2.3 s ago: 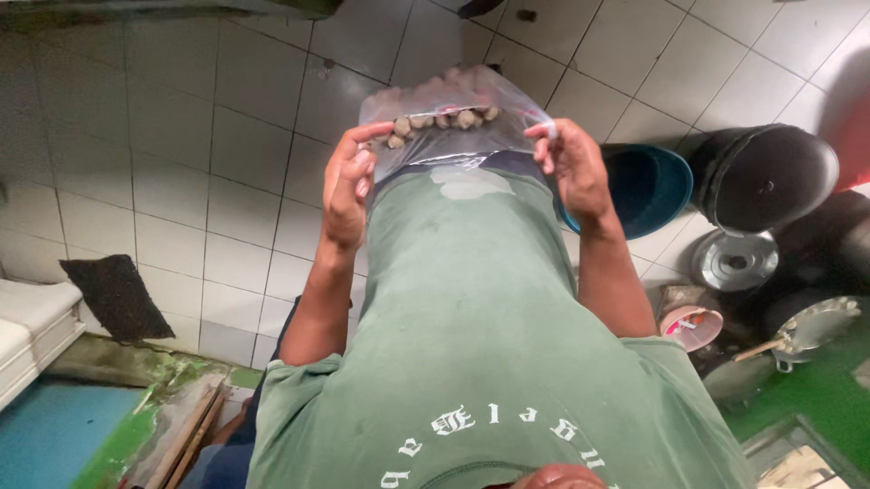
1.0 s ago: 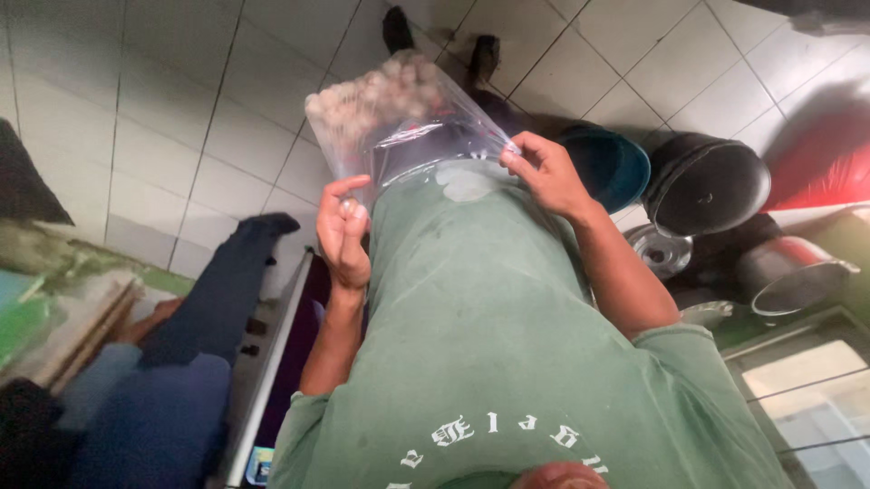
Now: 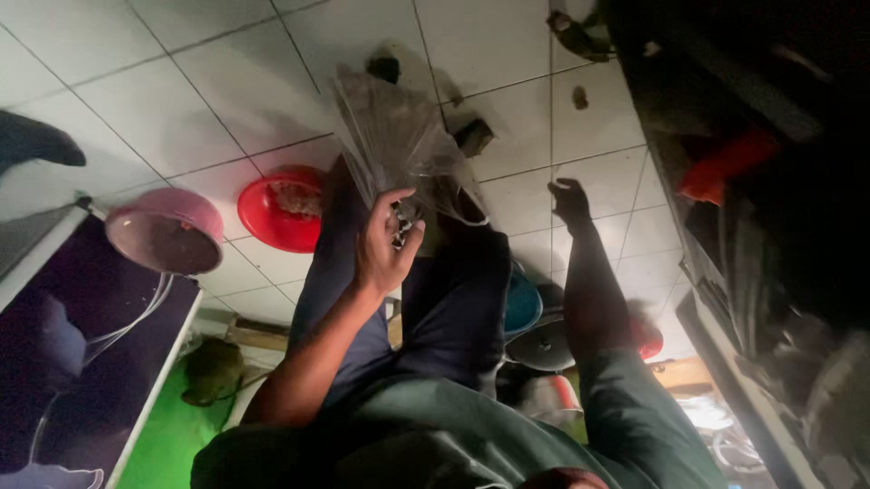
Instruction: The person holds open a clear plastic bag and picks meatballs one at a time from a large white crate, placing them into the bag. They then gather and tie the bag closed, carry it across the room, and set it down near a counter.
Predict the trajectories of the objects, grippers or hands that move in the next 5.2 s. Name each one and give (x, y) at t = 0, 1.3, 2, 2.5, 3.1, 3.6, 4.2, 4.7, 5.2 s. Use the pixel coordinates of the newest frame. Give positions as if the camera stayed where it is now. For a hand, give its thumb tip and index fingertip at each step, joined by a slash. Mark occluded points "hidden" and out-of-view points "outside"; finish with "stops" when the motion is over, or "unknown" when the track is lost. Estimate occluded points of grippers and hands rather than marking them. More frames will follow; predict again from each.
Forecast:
clear plastic bag of meatballs: (394, 136) (408, 113) (508, 261) (570, 327) (594, 276) (559, 299) (562, 315) (524, 332) (511, 300)
pair of pale meatballs: hidden (553, 135) (722, 468) hidden hidden hidden hidden hidden hidden
left hand: (420, 226)/(409, 195) (415, 211)/(407, 183) (492, 398)/(514, 353) outside/(617, 436) outside outside outside/(556, 436) (482, 450)/(484, 416) (452, 403)/(454, 412)
right hand: (542, 187)/(550, 173) (545, 118)/(554, 109) (728, 487)/(753, 455) outside (639, 354)/(624, 363) (667, 477)/(637, 461) outside/(597, 479) outside outside

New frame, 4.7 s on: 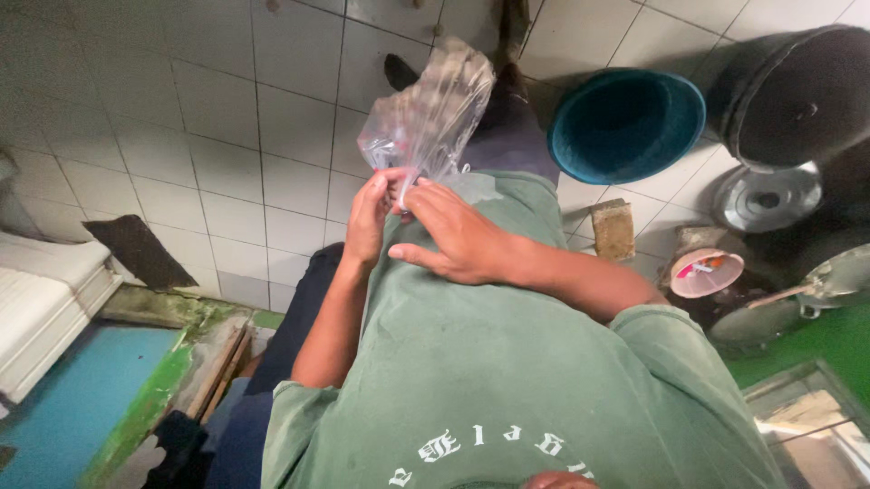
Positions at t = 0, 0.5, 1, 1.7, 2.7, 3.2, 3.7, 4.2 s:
clear plastic bag of meatballs: (432, 109) (416, 102) (361, 72) (356, 56) (357, 63) (350, 38) stops
handful of pale meatballs: hidden (411, 13) (411, 13) (411, 13) (411, 13) (411, 13) outside outside
left hand: (379, 177)/(408, 169) (369, 173)/(383, 179) (320, 110)/(330, 120) (323, 84)/(332, 95) (321, 65)/(324, 68) unknown
right hand: (397, 253)/(399, 209) (390, 253)/(394, 212) (493, 178)/(491, 154) (581, 44)/(579, 44) (454, 18)/(452, 1) (428, 37)/(417, 5) outside (393, 1)/outside

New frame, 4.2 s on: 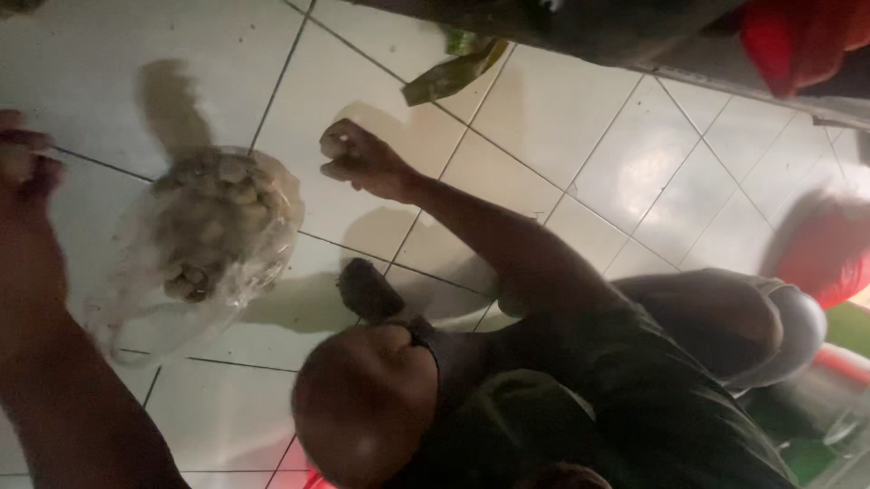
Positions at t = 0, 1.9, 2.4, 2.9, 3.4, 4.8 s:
clear plastic bag of meatballs: (211, 231) (211, 231) (211, 231) (211, 231) (211, 231) (264, 404)
handful of pale meatballs: (333, 143) outside hidden hidden hidden hidden
left hand: (59, 162)/(63, 148) outside unknown
right hand: (324, 172)/(324, 141) (574, 292)/(567, 266) outside/(854, 403) outside/(867, 470) (823, 383)/(784, 364) outside/(676, 470)

